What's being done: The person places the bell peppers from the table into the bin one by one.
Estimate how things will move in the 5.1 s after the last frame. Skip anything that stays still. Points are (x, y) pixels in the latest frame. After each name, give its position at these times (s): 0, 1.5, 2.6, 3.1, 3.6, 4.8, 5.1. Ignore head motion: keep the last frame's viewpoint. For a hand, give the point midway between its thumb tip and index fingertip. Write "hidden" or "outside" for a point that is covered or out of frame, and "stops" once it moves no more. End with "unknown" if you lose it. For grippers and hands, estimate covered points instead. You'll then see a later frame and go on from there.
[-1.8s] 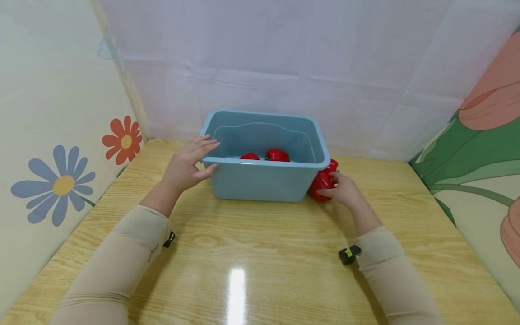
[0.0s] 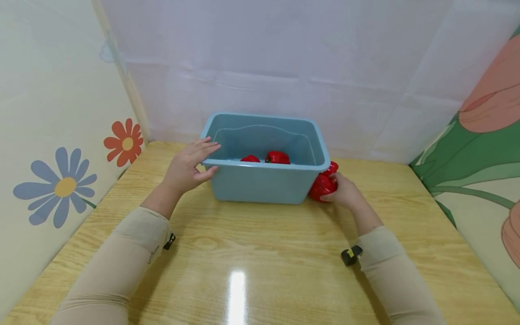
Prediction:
red bell pepper: (323, 188) (327, 185) (343, 167) (350, 157) (352, 148) (336, 138) (329, 139)
right hand: (317, 186) (322, 183) (336, 166) (346, 155) (348, 146) (332, 137) (326, 138)

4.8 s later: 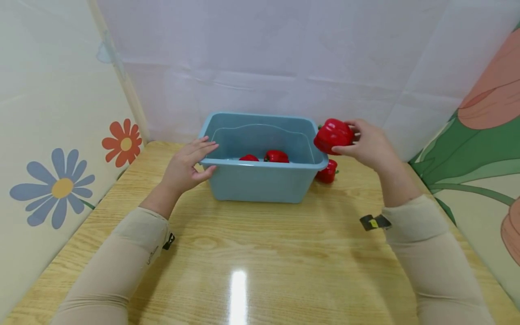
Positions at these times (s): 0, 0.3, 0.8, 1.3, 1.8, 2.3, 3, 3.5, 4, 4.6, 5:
red bell pepper: (334, 136) (328, 137) (318, 139) (312, 141) (310, 143) (297, 159) hidden hidden hidden hidden hidden
right hand: (330, 135) (324, 136) (314, 138) (307, 140) (304, 141) (304, 141) (304, 144) (314, 142) (327, 143) (329, 155) (326, 160)

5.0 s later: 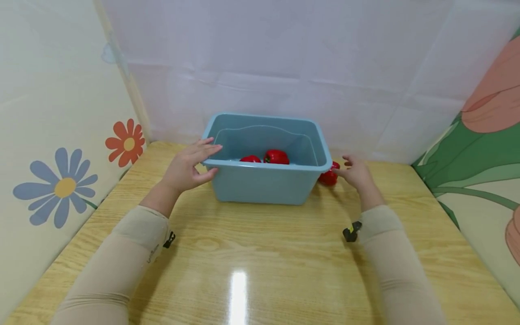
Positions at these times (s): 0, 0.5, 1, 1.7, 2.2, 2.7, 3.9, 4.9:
red bell pepper: (329, 175) (330, 173) (331, 173) (330, 172) (330, 172) (331, 173) (343, 159) (348, 142)
right hand: (329, 162) (325, 167) (325, 168) (322, 170) (321, 173) (323, 172) (337, 157) (346, 139)

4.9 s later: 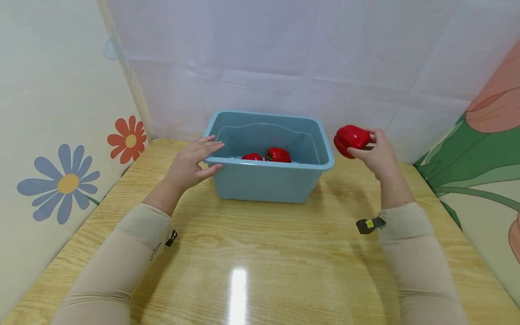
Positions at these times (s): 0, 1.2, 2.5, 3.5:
red bell pepper: (351, 141) (341, 132) (316, 144) (304, 163)
right hand: (349, 137) (338, 130) (311, 141) (308, 144)

